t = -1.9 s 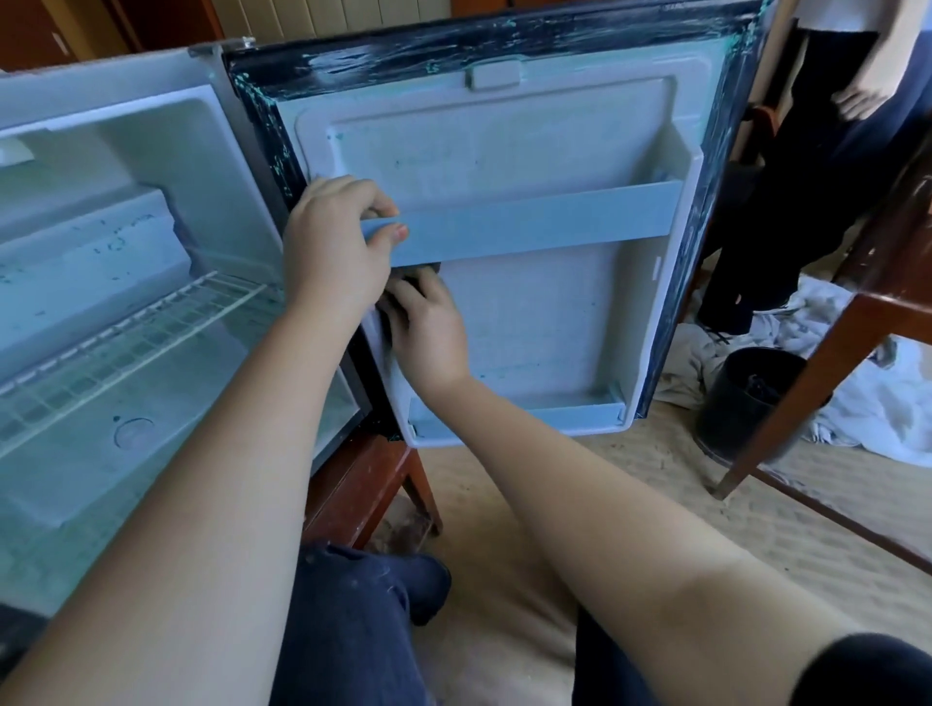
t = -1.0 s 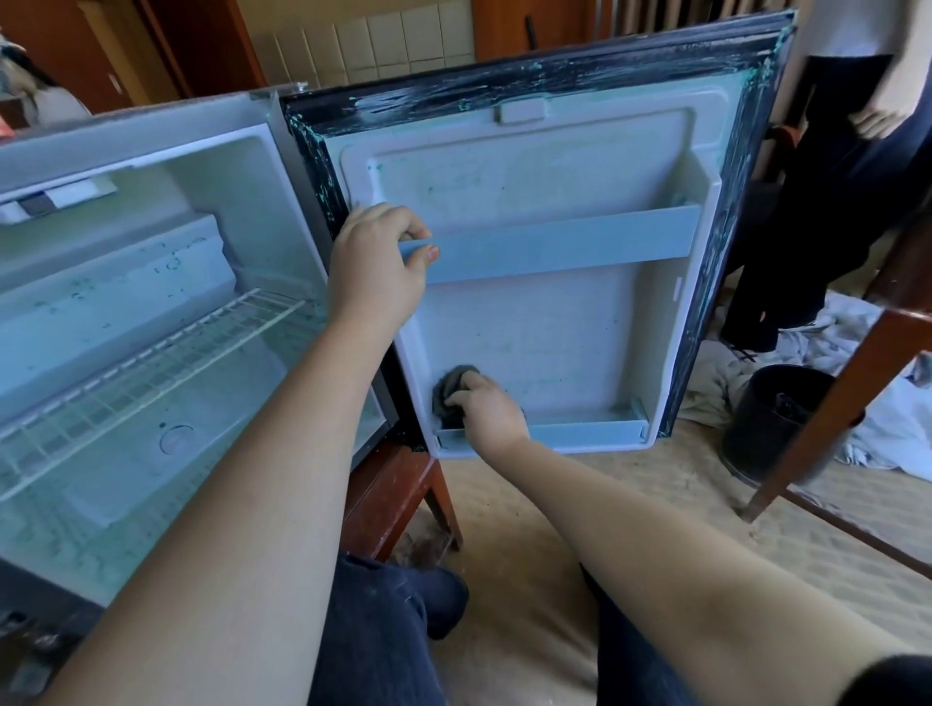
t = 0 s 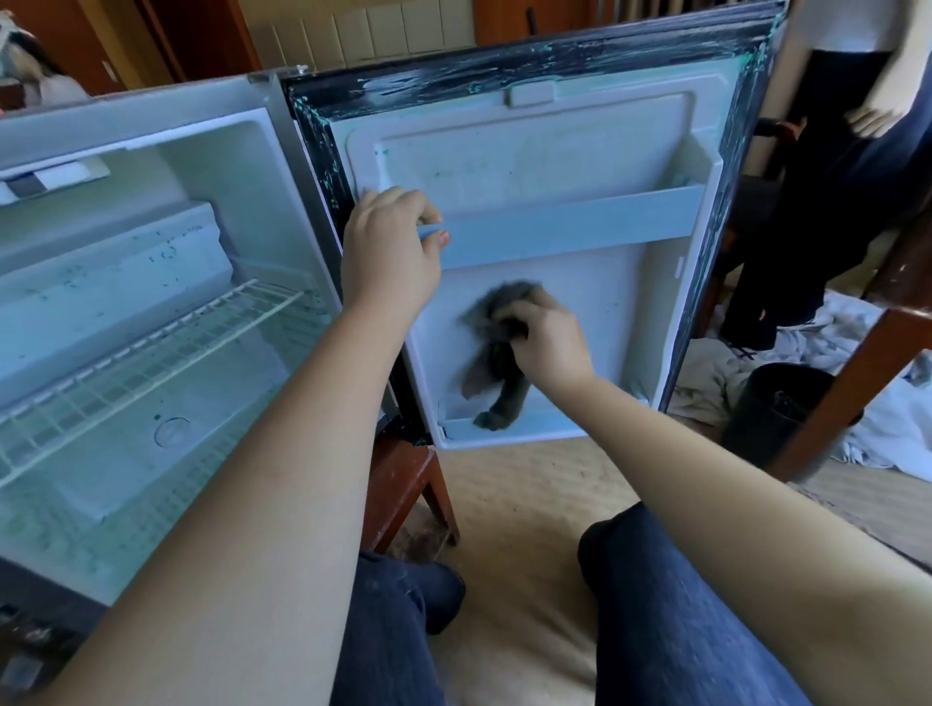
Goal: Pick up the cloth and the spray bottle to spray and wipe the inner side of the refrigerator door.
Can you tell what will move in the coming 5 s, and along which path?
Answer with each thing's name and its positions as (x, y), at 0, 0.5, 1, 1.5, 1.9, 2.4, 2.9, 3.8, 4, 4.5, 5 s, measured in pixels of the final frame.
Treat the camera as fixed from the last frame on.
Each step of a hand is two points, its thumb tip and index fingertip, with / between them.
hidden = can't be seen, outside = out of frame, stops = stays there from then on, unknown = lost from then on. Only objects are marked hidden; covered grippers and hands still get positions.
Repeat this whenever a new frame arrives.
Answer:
dark grey cloth: (504, 346) (530, 319) (556, 318) (584, 329) (615, 298) (597, 362) (450, 392) (463, 398) (519, 390) (529, 389) (475, 402)
right hand: (518, 330)/(496, 319) (548, 278)/(537, 267) (565, 303)/(568, 282) (597, 317)/(611, 294) (580, 350)/(631, 295) (583, 374)/(603, 365) (466, 405)/(463, 405) (442, 406)/(477, 424) (496, 402)/(528, 408) (489, 414)/(528, 410) (491, 405)/(474, 398)

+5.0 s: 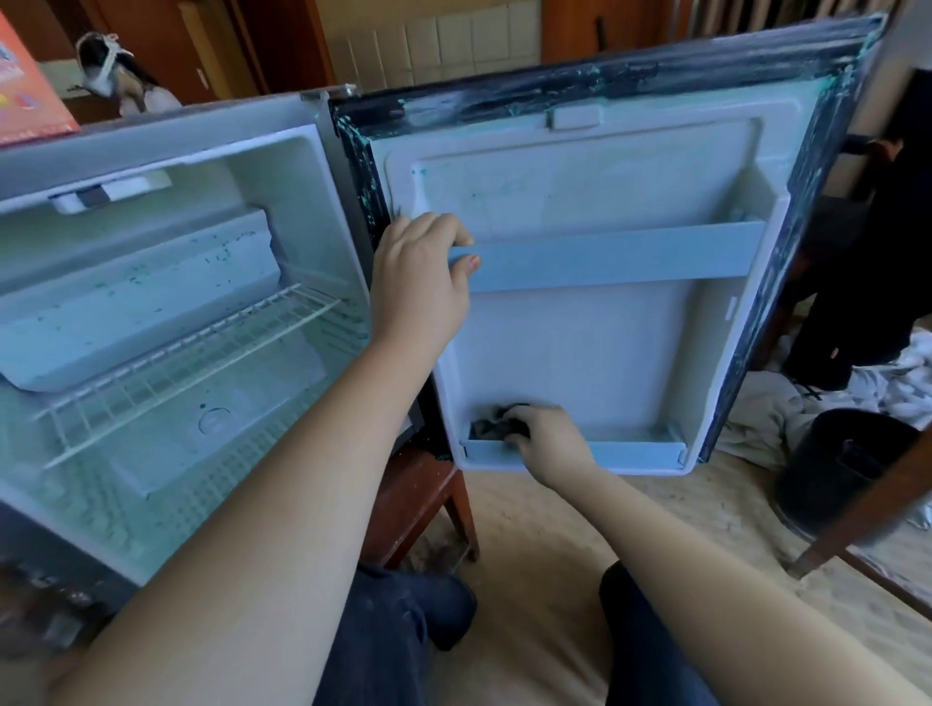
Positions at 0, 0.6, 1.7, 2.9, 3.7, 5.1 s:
dark grey cloth: (501, 425) (637, 237) (698, 196) (419, 171) (445, 175) (469, 251)
mini fridge door: (585, 274) (586, 290) (578, 289) (588, 286) (592, 287) (594, 300)
left hand: (465, 257)/(459, 253) (461, 254)/(451, 253) (530, 257)/(519, 267) (429, 202)/(424, 188) (442, 191)/(433, 181) (481, 245)/(465, 245)
right hand: (518, 430)/(501, 421) (696, 176)/(689, 125) (704, 211)/(707, 169) (579, 266)/(609, 277) (579, 261)/(606, 278) (575, 276)/(593, 282)

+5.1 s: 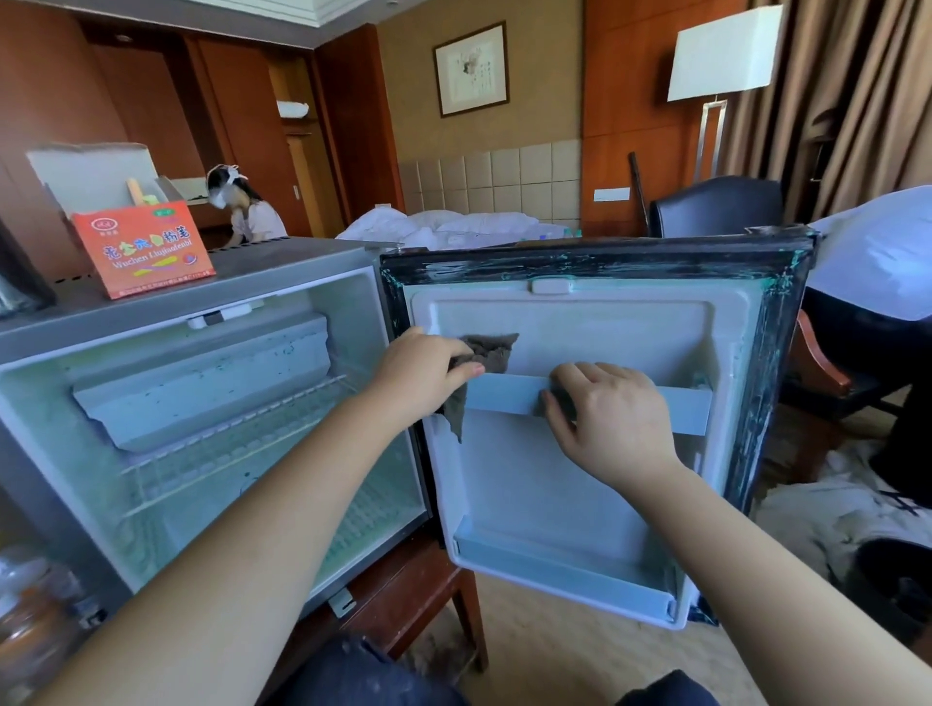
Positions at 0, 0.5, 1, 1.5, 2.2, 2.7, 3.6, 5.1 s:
dark grey cloth: (475, 367) (481, 360) (541, 364) (464, 335) (470, 351) (527, 336) (634, 308) (680, 341)
mini fridge door: (568, 416) (568, 404) (562, 400) (562, 403) (560, 401) (560, 395) (558, 389) (545, 411)
left hand: (484, 364)/(473, 361) (475, 360)/(482, 342) (538, 345)/(543, 329) (437, 417)/(447, 368) (426, 405)/(453, 365) (430, 404)/(462, 360) (467, 389)/(477, 362) (569, 385)/(555, 394)
right hand: (557, 394)/(573, 400) (560, 380)/(580, 387) (552, 362)/(544, 314) (476, 349)/(476, 340) (469, 354)/(456, 355) (598, 348)/(595, 341) (639, 328)/(633, 289) (757, 331)/(709, 293)

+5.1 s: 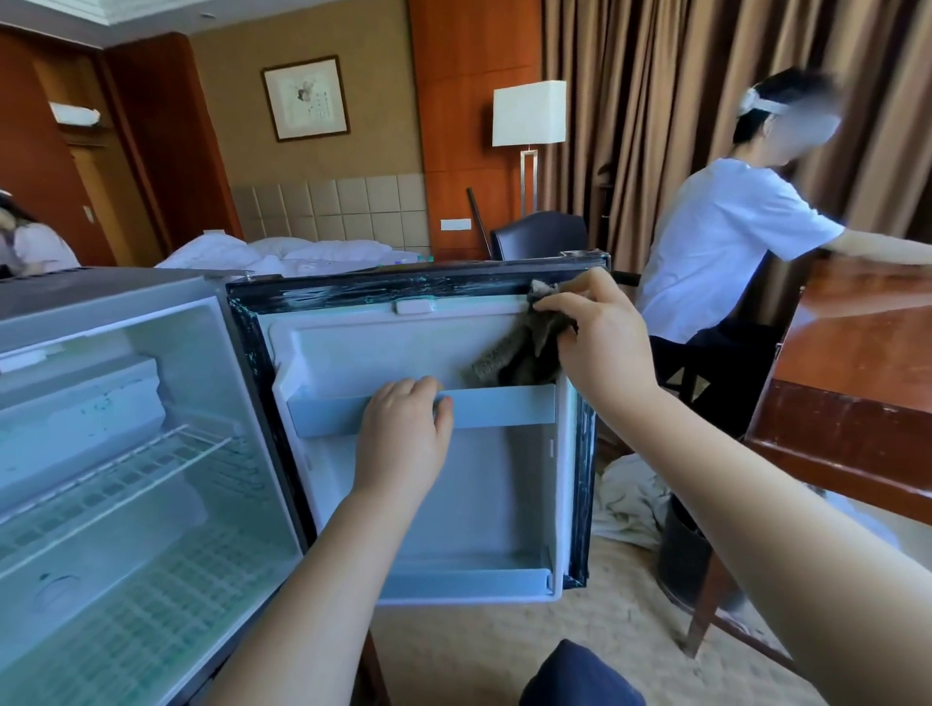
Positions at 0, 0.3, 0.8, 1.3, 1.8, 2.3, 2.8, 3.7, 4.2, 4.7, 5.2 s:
dark grey cloth: (527, 346) (538, 349) (560, 370) (589, 328) (569, 360) (579, 374) (582, 331) (667, 330) (594, 335) (638, 391) (599, 448)
left hand: (441, 397)/(429, 407) (508, 382)/(493, 396) (487, 394)/(489, 412) (495, 389)/(498, 371) (489, 393)/(494, 388) (495, 389)/(496, 382) (500, 392)/(491, 391) (497, 399)/(497, 377) (491, 403)/(496, 380) (492, 427)/(488, 407) (489, 405)/(489, 392)
right hand: (580, 332)/(543, 305) (554, 343)/(544, 309) (590, 378)/(572, 360) (629, 298)/(606, 273) (596, 344)/(586, 335) (598, 332)/(577, 315) (583, 282)/(596, 262) (678, 270)/(664, 245) (615, 278)/(594, 251) (635, 322)/(601, 302) (607, 385)/(589, 380)

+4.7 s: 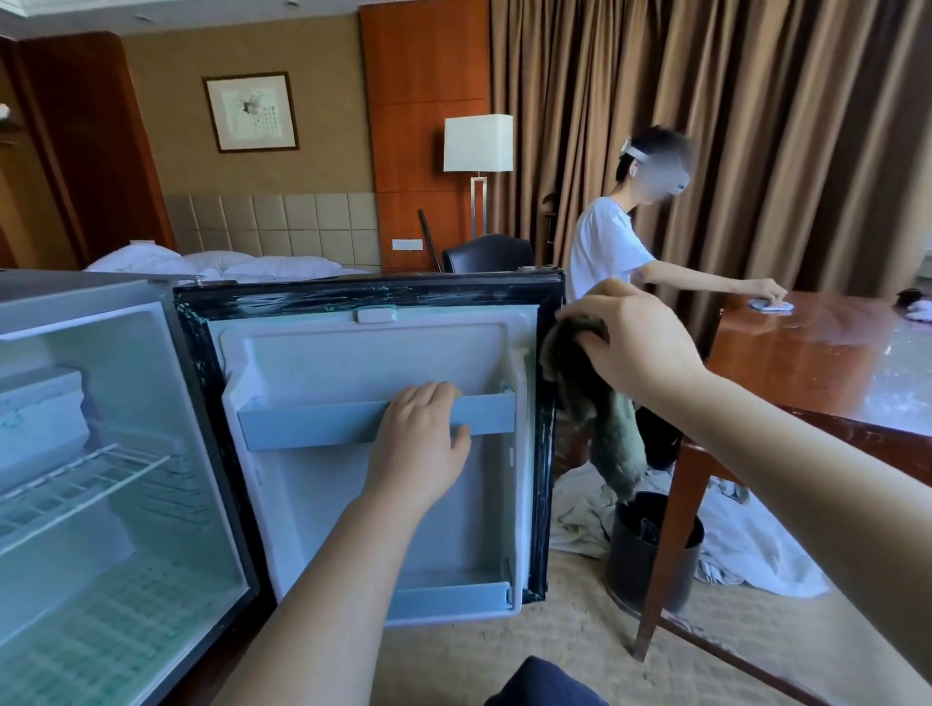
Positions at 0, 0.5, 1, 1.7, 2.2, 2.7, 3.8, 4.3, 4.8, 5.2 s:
dark grey cloth: (591, 393) (556, 450) (552, 458) (560, 491) (552, 505) (546, 417) (554, 481) (545, 549) (542, 497) (541, 592)
left hand: (455, 433)/(450, 413) (452, 411)/(452, 398) (451, 405)/(454, 396) (451, 408)/(449, 404) (498, 408)/(486, 378) (489, 398)/(472, 411) (485, 395)/(471, 409) (484, 391)/(473, 403) (485, 386)/(474, 397) (486, 384)/(472, 393)
right hand: (587, 329)/(556, 311) (562, 391)/(545, 386) (561, 405)/(544, 402) (556, 426)/(539, 425) (561, 452)/(547, 446) (557, 358)/(544, 349) (558, 422)/(543, 412) (550, 512)/(541, 509) (553, 447)/(541, 439) (549, 548)/(534, 549)

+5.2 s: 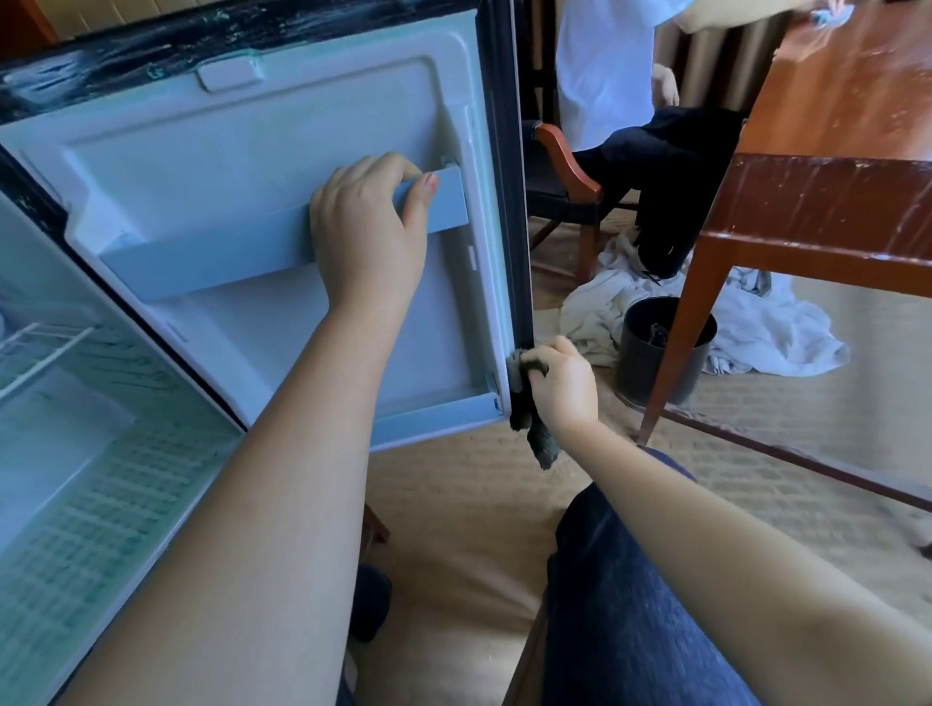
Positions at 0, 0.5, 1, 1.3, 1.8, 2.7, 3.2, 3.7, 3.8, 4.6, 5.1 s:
dark grey cloth: (532, 408) (522, 424) (525, 438) (514, 444) (519, 366) (524, 403) (517, 348) (454, 174) (454, 150) (482, 176) (483, 22)
mini fridge door: (294, 255) (297, 254) (297, 256) (298, 254) (297, 261) (296, 259) (294, 260) (288, 267) (285, 267) (277, 273) (278, 272)
left hand: (417, 169)/(407, 189) (419, 169)/(403, 191) (419, 169)/(401, 187) (418, 168)/(403, 183) (417, 173)/(402, 190) (417, 180)/(404, 202) (420, 178)/(410, 203) (410, 194)/(404, 218) stops
right hand: (539, 365)/(522, 369) (540, 398)/(532, 389) (547, 425)/(535, 420) (539, 418)/(530, 412) (524, 342)/(524, 310) (525, 351)/(519, 350) (515, 265)/(507, 258) (457, 105)/(454, 93) (457, 152)/(462, 104) (513, 159)/(486, 116) outside

